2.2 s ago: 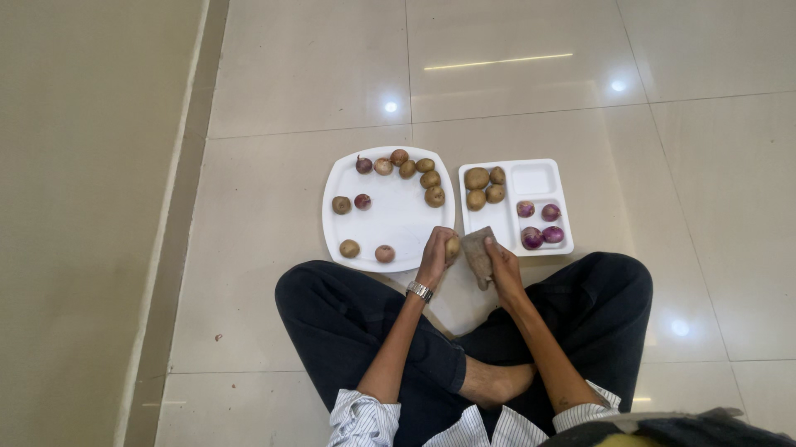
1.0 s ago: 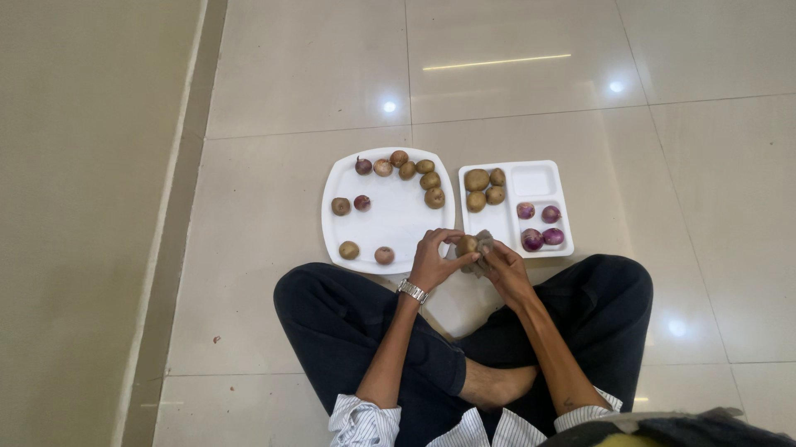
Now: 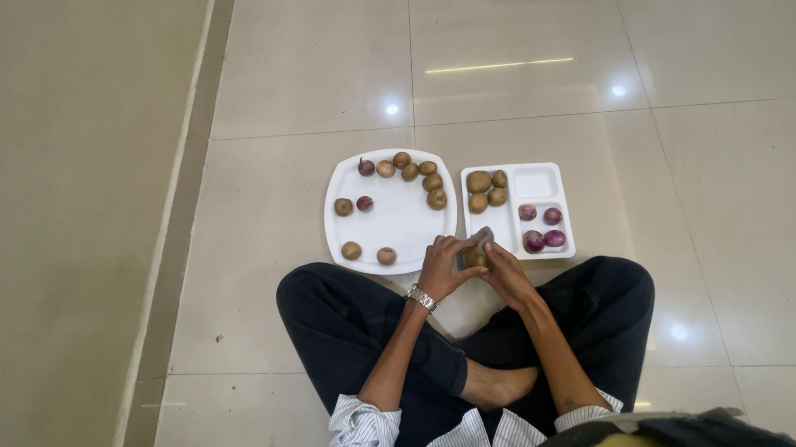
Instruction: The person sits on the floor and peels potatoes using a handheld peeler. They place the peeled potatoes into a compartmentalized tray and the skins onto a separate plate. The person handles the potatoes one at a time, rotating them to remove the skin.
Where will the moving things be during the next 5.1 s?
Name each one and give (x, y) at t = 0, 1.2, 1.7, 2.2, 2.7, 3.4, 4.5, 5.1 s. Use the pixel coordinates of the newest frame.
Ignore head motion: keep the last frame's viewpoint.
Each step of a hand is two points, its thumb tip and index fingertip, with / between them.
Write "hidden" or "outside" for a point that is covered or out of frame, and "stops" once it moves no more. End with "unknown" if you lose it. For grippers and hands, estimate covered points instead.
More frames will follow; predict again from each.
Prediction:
gray-brown cloth: (480, 242) (482, 246) (486, 246) (488, 245) (500, 269) (490, 266) stops
left hand: (486, 274)/(473, 247) (479, 262)/(472, 239) (478, 260)/(469, 236) (484, 266)/(476, 239) (495, 285)/(489, 256) (484, 281)/(483, 253) stops
right hand: (490, 244)/(473, 243) (484, 253)/(473, 248) (481, 254)/(477, 246) (495, 244)/(473, 248) (498, 251)/(479, 250) (496, 251)/(475, 253) (490, 249)/(475, 259) (498, 246)/(486, 270)

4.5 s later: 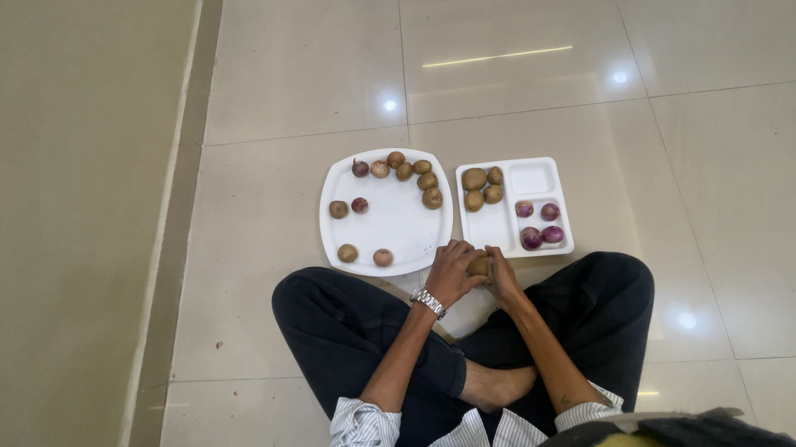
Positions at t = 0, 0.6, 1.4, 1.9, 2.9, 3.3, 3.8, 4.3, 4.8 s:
brown potato: (479, 267) (482, 268) (484, 262) (487, 267) (483, 257) (457, 249) (449, 249) stops
gray-brown cloth: (490, 267) (493, 265) (498, 263) (495, 271) (486, 261) (482, 257) (479, 252) (483, 256) (456, 276)
left hand: (488, 284)/(483, 254) (487, 286)/(488, 254) (489, 278)/(483, 249) (489, 288)/(490, 256) (491, 276)/(483, 245) (449, 241)/(459, 253) (441, 235)/(460, 249) (443, 239)/(456, 259) (438, 240)/(452, 255)
right hand: (491, 248)/(476, 258) (499, 244)/(487, 268) (505, 239)/(481, 250) (504, 239)/(476, 255) (499, 246)/(483, 252) (499, 238)/(481, 253) (467, 254)/(486, 231) (471, 255)/(478, 248) (454, 282)/(455, 261)

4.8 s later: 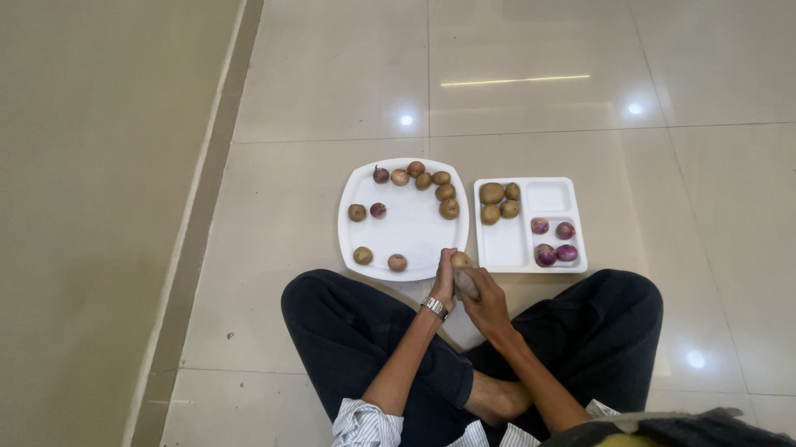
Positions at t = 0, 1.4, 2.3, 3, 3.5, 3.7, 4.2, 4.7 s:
brown potato: (460, 261) (447, 258) (462, 268) (455, 272) (455, 273) (454, 271) (460, 275) (465, 280)
gray-brown cloth: (468, 283) hidden (484, 277) (472, 282) (473, 280) (467, 289) (475, 284) (482, 277)
left hand: (451, 247)/(463, 263) (434, 245)/(453, 251) (448, 250)/(464, 263) (445, 257)/(461, 266) (449, 260)/(455, 268) (450, 260)/(456, 268) (463, 261)/(467, 275) (463, 264)/(464, 274)
right hand: (465, 289)/(468, 268) (427, 330)/(423, 327) (472, 279)/(481, 264) (464, 281)/(467, 267) (463, 283)/(467, 265) (460, 284)/(464, 268) (470, 282)/(476, 271) (472, 276)/(477, 269)

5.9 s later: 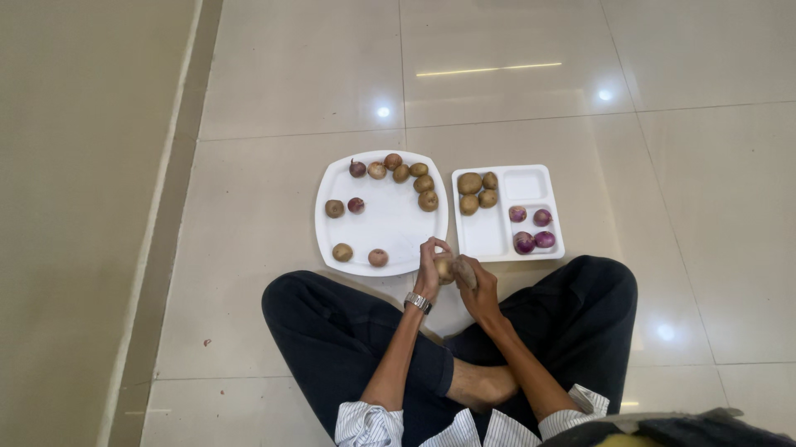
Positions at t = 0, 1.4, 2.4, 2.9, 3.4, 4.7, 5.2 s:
brown potato: (444, 267) hidden (432, 268) (427, 267) (438, 278) (439, 274) (435, 272)
gray-brown cloth: (465, 272) (450, 270) (449, 280) (441, 279) (455, 275) (466, 276) (459, 282)
left hand: (427, 238)/(447, 250) (422, 232)/(434, 263) stops
right hand: (456, 270)/(457, 254) (445, 274)/(445, 256) (437, 284)/(441, 259) (436, 287)/(435, 266) (441, 277)/(439, 263) (451, 267)/(453, 261) (449, 272)/(452, 269)

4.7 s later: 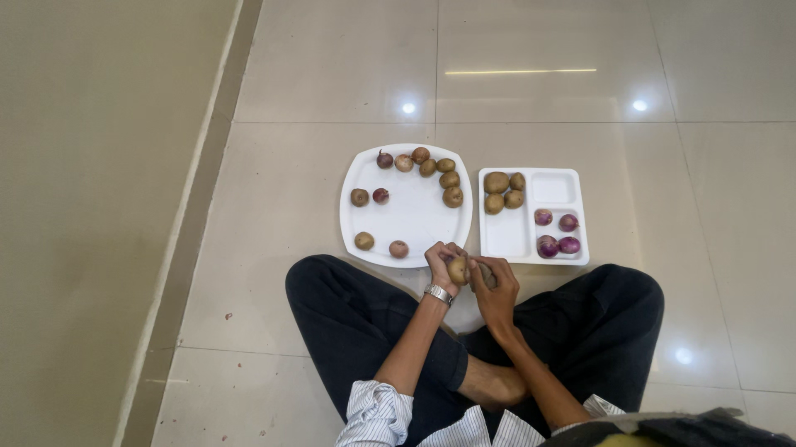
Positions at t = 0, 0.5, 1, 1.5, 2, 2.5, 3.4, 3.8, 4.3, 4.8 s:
brown potato: (458, 269) (453, 267) (454, 269) (483, 266) (477, 259) (502, 222) (507, 237) stops
gray-brown cloth: (484, 273) (477, 279) (476, 271) (502, 268) (504, 267) (515, 277) (464, 325) (466, 311) (468, 292) (501, 275)
small red onion: (381, 196) (381, 196) (381, 196) (381, 196) (381, 196) (381, 196) (381, 196) (381, 196) (381, 196) (407, 210)
left hand: (448, 248)/(448, 257) (445, 246)/(446, 256) (445, 243)/(453, 254) (481, 242)/(491, 249) (472, 246)/(476, 259) (509, 241)/(491, 222) (468, 343)/(449, 337) (476, 342)/(464, 344) (485, 330)/(466, 331) (422, 241)/(402, 210)
right hand: (470, 263)/(472, 257) (467, 268)/(471, 266) (468, 259)/(471, 259) (493, 267)/(501, 259) (506, 261)/(508, 265) (518, 268)/(520, 266) (464, 333)/(469, 326) (474, 343)/(468, 334) (470, 286)/(469, 286) (501, 263)/(503, 264)

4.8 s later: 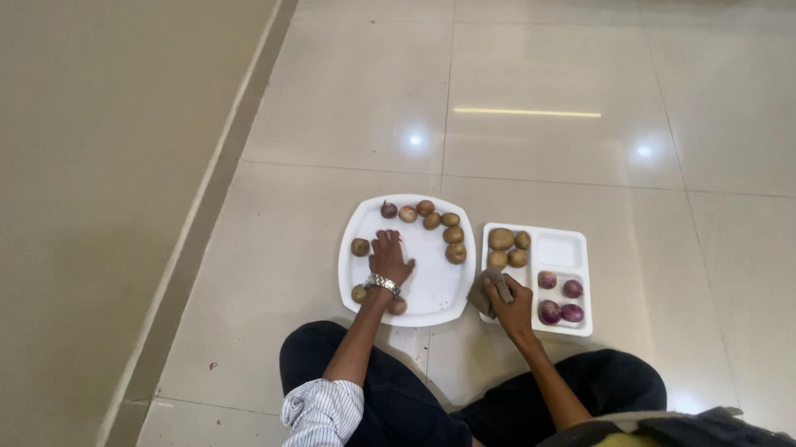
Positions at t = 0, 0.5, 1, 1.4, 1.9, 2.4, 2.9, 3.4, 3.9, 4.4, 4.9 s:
gray-brown cloth: (486, 293) (488, 282) (470, 271) (472, 264) (461, 263) (469, 268) (471, 269) (469, 271) (465, 271) (471, 267) (490, 261)
small red onion: (404, 231) (426, 244) (449, 257) (457, 260) (450, 256) (455, 262) (456, 260) (454, 262) (456, 262) stops
left hand: (414, 263)/(396, 233) (408, 237)/(407, 225) (453, 262)/(451, 253) (458, 265)/(462, 253) (451, 254)/(448, 256) (453, 255)/(452, 264) (460, 262)/(455, 255) (454, 256)/(453, 265) (455, 263)/(459, 271) (460, 267)/(462, 266) (460, 250)/(461, 262)
right hand: (486, 281)/(488, 284) (482, 274)/(486, 277) (469, 274)/(470, 263) (470, 271)/(473, 255) (470, 267)/(460, 260) (469, 269)/(468, 257) (474, 264)/(471, 258) (467, 268)/(465, 261) (463, 270)/(465, 259) (471, 265)/(468, 258) (484, 262)/(491, 251)

